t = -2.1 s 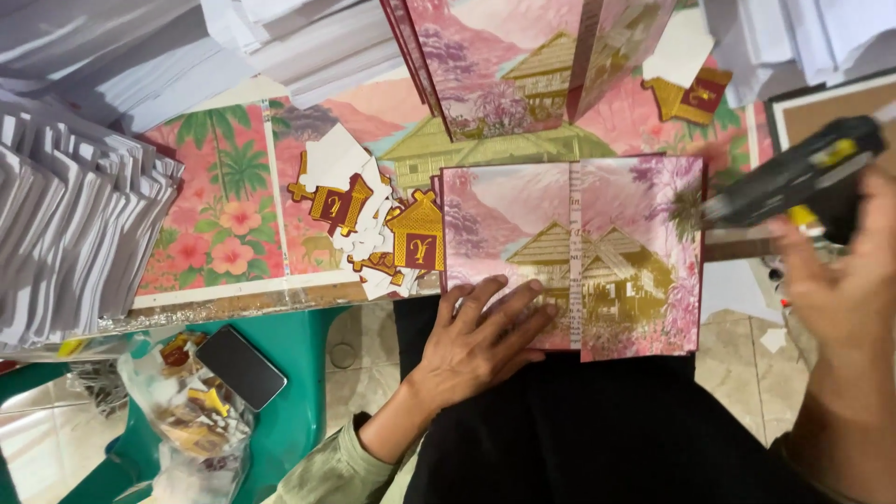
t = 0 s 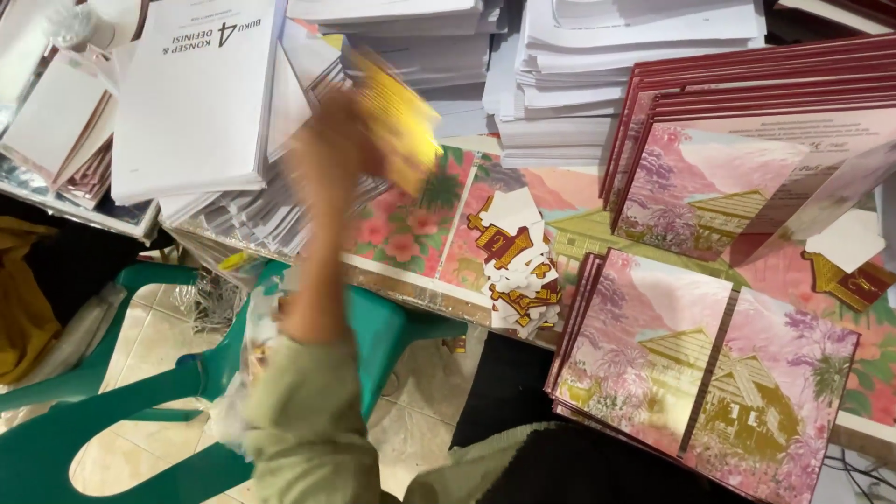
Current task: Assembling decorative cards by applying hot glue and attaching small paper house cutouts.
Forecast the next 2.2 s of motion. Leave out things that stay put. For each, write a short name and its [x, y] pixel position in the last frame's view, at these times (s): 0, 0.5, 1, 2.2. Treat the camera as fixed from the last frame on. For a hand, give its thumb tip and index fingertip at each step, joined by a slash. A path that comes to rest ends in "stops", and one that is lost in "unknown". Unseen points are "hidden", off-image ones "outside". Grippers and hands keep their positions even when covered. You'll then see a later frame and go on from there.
gold and maroon paper house cutout: [395, 123] [425, 158] [676, 220] [712, 369]
left hand: [329, 119]/[332, 123] [385, 149]/[382, 159] [591, 202]/[607, 165] [659, 441]/[700, 370]

